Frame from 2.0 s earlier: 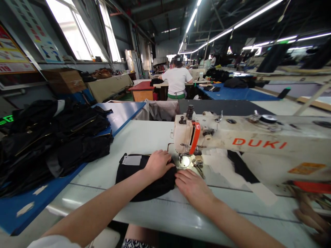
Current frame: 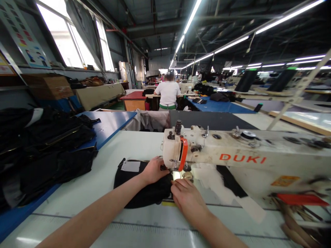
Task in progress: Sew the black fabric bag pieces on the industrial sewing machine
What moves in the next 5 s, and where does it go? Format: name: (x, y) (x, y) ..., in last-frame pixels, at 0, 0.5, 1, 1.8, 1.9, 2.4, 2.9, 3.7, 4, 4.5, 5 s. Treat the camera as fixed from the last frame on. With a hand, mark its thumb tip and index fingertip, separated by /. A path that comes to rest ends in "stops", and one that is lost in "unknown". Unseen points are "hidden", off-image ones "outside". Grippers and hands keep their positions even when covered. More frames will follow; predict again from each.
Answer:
right hand: (174, 191)/(172, 193) (174, 191)/(172, 193) (174, 193)/(173, 196) (177, 197)/(170, 197) (177, 197)/(170, 199) (178, 199)/(169, 199) (178, 199)/(169, 199) (179, 200)/(167, 194) stops

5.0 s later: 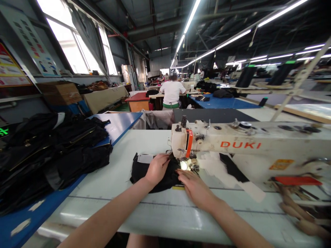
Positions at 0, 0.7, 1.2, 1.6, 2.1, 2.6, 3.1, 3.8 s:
black fabric bag piece with white label: (153, 173) (153, 172) (152, 172) (153, 172) (153, 170) (153, 170) (153, 170) (155, 165)
left hand: (169, 160)/(172, 159) (176, 172)/(177, 172) (177, 173)/(178, 173) (176, 173)/(178, 173) (176, 176)/(181, 170) (175, 176)/(180, 169) (175, 175)/(180, 169) (176, 168)/(179, 164)
right hand: (187, 183)/(176, 179) (189, 190)/(177, 183) (189, 190)/(177, 183) (189, 193)/(176, 187) (190, 180)/(180, 178) (185, 173)/(180, 171) (185, 174)/(181, 173) (187, 175)/(183, 175)

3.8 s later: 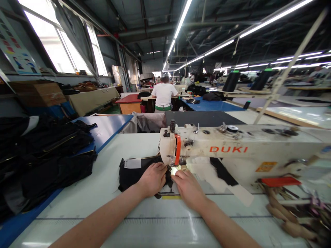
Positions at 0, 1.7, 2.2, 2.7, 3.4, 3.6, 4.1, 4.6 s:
black fabric bag piece with white label: (143, 174) (126, 198) (156, 229) outside outside outside outside outside
right hand: (177, 182)/(173, 183) outside/(139, 245) unknown

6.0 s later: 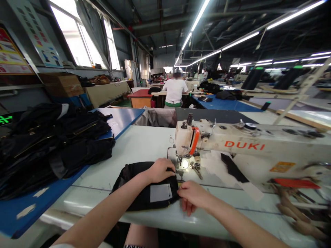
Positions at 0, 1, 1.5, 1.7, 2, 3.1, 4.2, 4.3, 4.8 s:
black fabric bag piece with white label: (146, 186) (152, 174) (157, 166) (157, 167) (157, 167) (157, 166) stops
left hand: (175, 174)/(175, 173) (176, 164)/(176, 163) unknown
right hand: (176, 194)/(177, 198) (183, 184)/(177, 182) (185, 175)/(180, 174) (185, 176)/(181, 175) (185, 176)/(181, 175) (187, 175)/(181, 176) (190, 181)/(181, 177) stops

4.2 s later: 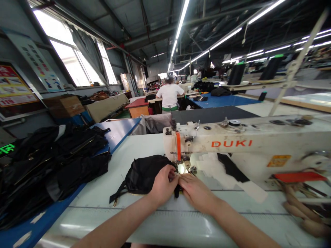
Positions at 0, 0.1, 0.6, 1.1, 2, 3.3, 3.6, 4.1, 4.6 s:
left hand: (176, 176)/(176, 172) (174, 178)/(177, 176) (168, 165)/(168, 168) (173, 177)/(178, 175) (173, 177)/(180, 176) (172, 180)/(178, 177) (172, 180)/(178, 175) (171, 178)/(178, 174) (173, 180)/(178, 178)
right hand: (184, 188)/(175, 185) (184, 189)/(175, 186) (184, 188)/(175, 184) (184, 188)/(177, 188) (184, 188)/(179, 189) (182, 179)/(179, 179) (182, 178)/(178, 177) (182, 178)/(178, 177) (184, 182)/(178, 183)

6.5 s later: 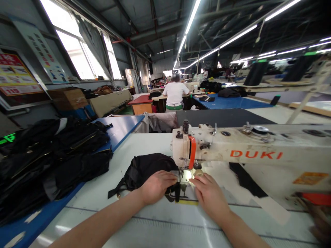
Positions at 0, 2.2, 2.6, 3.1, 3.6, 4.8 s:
black fabric bag piece with white label: (148, 172) (82, 202) (123, 231) outside outside outside
left hand: (172, 184)/(180, 184) (35, 187)/(51, 186) (76, 205)/(91, 181) (122, 199)/(128, 193) (114, 193)/(117, 188) outside
right hand: (198, 185)/(189, 183) outside/(125, 194) (135, 209)/(137, 193) (139, 219)/(130, 215) outside outside/(135, 247)

